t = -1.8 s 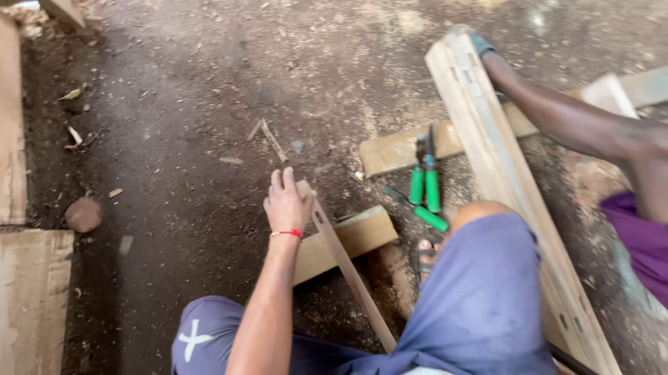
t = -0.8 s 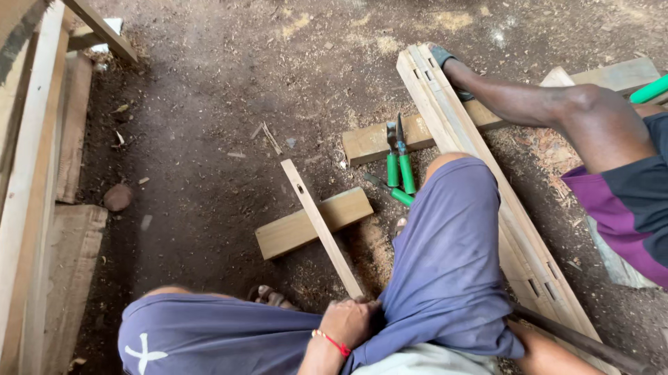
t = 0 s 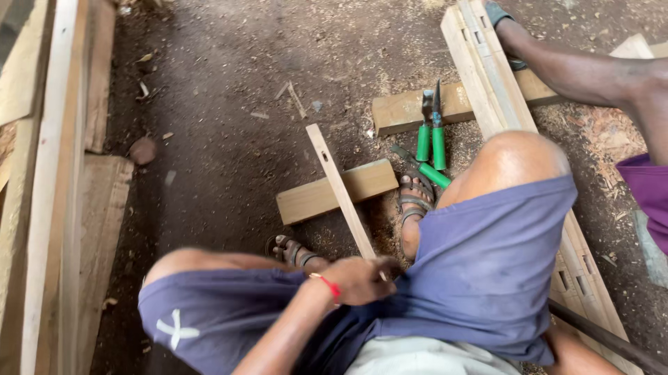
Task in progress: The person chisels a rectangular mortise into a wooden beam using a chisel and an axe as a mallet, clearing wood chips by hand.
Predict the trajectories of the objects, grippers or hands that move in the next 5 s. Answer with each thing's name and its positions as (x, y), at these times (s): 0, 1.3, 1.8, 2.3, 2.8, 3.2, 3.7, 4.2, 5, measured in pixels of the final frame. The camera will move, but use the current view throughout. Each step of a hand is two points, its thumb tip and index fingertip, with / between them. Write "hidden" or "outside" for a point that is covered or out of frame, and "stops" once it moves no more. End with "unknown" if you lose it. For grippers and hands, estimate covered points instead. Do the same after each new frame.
narrow pointed chisel with green handle: (437, 130) (437, 130) (452, 148) (450, 145) (450, 145) (450, 145) (450, 145) (451, 146) (265, 97)
flat chisel with green handle: (424, 169) (424, 169) (424, 169) (424, 169) (436, 181) (448, 180) (469, 159) (466, 155) (466, 155)
left hand: (392, 289)/(394, 265) (270, 121)/(269, 106) (260, 159)/(257, 146) (256, 153)/(252, 141) (259, 166)/(255, 152) (262, 166)/(256, 154) (266, 168)/(262, 155) (307, 144)/(304, 117) (284, 90)/(269, 69)
right hand: (619, 30)/(537, 20) (481, 167)/(496, 158) (448, 177)/(459, 175) (444, 183)/(458, 180) (453, 200)/(456, 191) (456, 205)/(461, 196) (452, 182)/(466, 170) (442, 173)/(450, 169) (487, 238)/(488, 242)

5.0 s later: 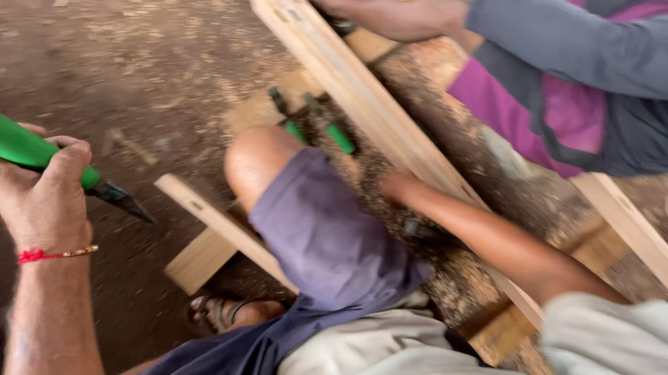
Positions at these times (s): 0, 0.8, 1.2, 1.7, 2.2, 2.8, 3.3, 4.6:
narrow pointed chisel with green handle: (65, 169) (76, 177) (97, 201) (104, 189) (130, 190) (132, 188) (137, 188) (163, 192)
steel axe (adze) with dark handle: (428, 232) outside (94, 72) (209, 135) (200, 142) (199, 142) (192, 142) (102, 96)
left hand: (82, 152)/(43, 137) (56, 144)/(39, 152) (86, 169)/(82, 178) (121, 179)/(102, 173) (148, 188)/(128, 177) (153, 190)/(133, 176) (156, 191)/(136, 177) (178, 196)/(162, 179)
right hand: (379, 185)/(382, 187) (357, 44)/(360, 39) (196, 90)/(187, 76) (220, 175)/(223, 169) (212, 184)/(215, 176) (213, 181)/(215, 173) (208, 180)/(209, 172) (177, 152)/(170, 133)

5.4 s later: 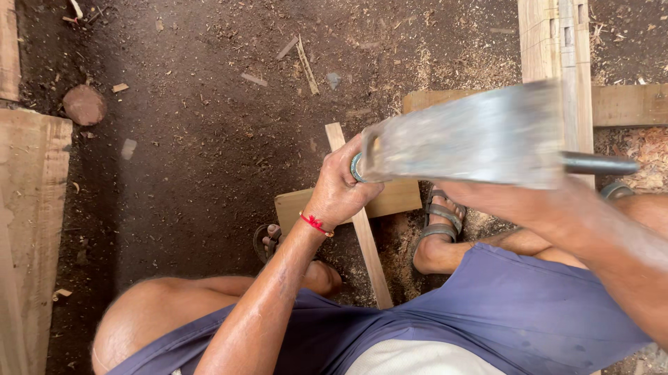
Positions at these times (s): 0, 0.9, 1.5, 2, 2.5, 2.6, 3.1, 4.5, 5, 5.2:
narrow pointed chisel with green handle: (358, 167) hidden hidden (360, 172) (361, 165) (361, 166) (352, 134) (396, 141) stops
steel axe (adze) with dark handle: (470, 146) (485, 138) (432, 149) (437, 147) (444, 142) (465, 142) (479, 187) (509, 163) stops
left hand: (379, 182)/(381, 143) (372, 178)/(374, 155) (372, 178)/(376, 155) (375, 178)/(379, 155) (381, 171)/(384, 150) (381, 169)/(381, 151) (380, 141)/(363, 128) (413, 161)/(410, 134) stops
right hand: (427, 167)/(428, 158) (420, 169)/(428, 159) (404, 160)/(417, 154) (410, 159)/(418, 150) (416, 157)/(417, 141) (419, 159)/(418, 142) (390, 199)/(415, 192) (425, 172)/(443, 172) stops

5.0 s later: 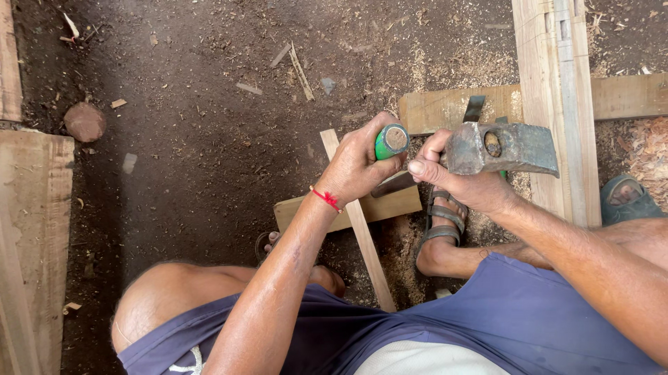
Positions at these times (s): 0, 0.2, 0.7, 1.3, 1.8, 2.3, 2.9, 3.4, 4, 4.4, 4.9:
narrow pointed chisel with green handle: (387, 145) (388, 145) (391, 148) (394, 147) (395, 147) (395, 147) (394, 152) (380, 155) (371, 162) (368, 165) (365, 168)
steel axe (adze) with dark handle: (488, 151) (488, 153) (486, 148) (485, 145) (487, 144) (492, 126) (503, 81) (457, 128) (468, 124) (459, 134) (461, 142)
left hand: (401, 162)/(397, 138) (402, 162)/(398, 139) (409, 163)/(402, 141) (410, 162)/(404, 140) (413, 163)/(406, 140) (406, 165)/(404, 140) (404, 169)/(405, 137) (400, 169)/(403, 130) (390, 174)/(393, 152) (390, 177)/(391, 156) (387, 179)/(388, 153)
right hand: (415, 167)/(430, 165) (413, 169)/(430, 168) (411, 166)/(431, 170) (410, 162)/(429, 166) (412, 162)/(431, 166) (419, 155)/(434, 153) (440, 130)/(445, 108) (429, 147)/(425, 127) (428, 144)/(420, 128) (418, 151)/(415, 142) (420, 152)/(418, 146)

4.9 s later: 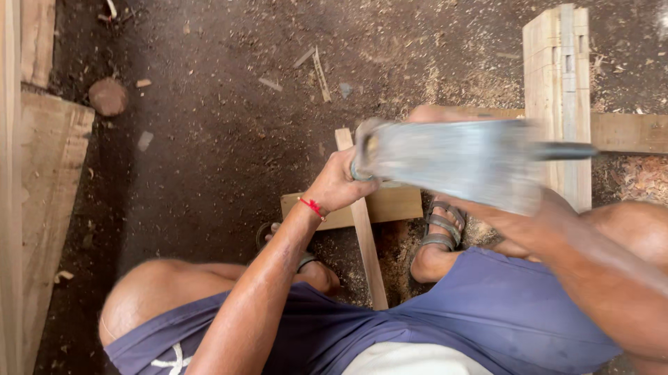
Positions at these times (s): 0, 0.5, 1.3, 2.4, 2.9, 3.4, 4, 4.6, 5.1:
narrow pointed chisel with green handle: (356, 170) (354, 170) (314, 136) (307, 169) (312, 173) (311, 173) (313, 171) (318, 173) hidden
steel axe (adze) with dark handle: (454, 159) (443, 148) (464, 184) (469, 169) (472, 169) (470, 171) (468, 170) (452, 163) (364, 162)
left hand: (376, 184)/(382, 157) (372, 181)/(374, 163) (355, 126)/(337, 125) (311, 177)/(299, 164) (303, 185)/(288, 171) (302, 185)/(288, 171) (305, 185)/(290, 171) (316, 185)/(303, 172) (324, 177)/(317, 159)
right hand: (409, 163)/(408, 158) (399, 177)/(398, 154) (397, 189)/(415, 190) (400, 181)/(418, 179) (401, 179)/(421, 179) (397, 181)/(419, 180) (396, 183)/(418, 183) (384, 183)/(403, 183) (347, 151)/(350, 146)

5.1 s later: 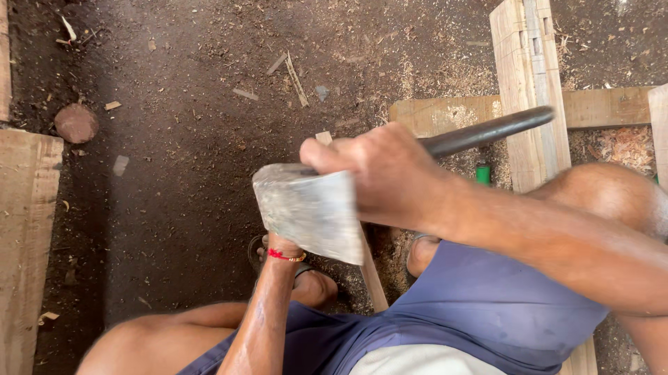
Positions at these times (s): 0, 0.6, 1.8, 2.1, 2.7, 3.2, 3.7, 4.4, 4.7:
narrow pointed chisel with green handle: hidden hidden hidden hidden hidden hidden (290, 147) (343, 136) (320, 155)
steel axe (adze) with dark handle: (350, 182) (363, 165) (397, 161) (368, 158) (360, 177) (380, 187) (378, 187) (453, 202) (431, 199)
left hand: (309, 194)/(300, 175) (332, 193)/(318, 171) (339, 167)/(324, 137) (296, 162)/(286, 132) (289, 149)/(279, 124) (287, 136)/(278, 113) (299, 152)/(293, 128) (365, 139)/(354, 132) (348, 156)/(335, 157)
right hand: (331, 173)/(333, 168) (336, 164)/(335, 157) (359, 166)/(345, 144) (321, 173)/(328, 149) (322, 192)/(329, 177) (319, 208)/(312, 186) (374, 190)/(380, 187) (384, 199)/(396, 197) (364, 202)/(379, 202)

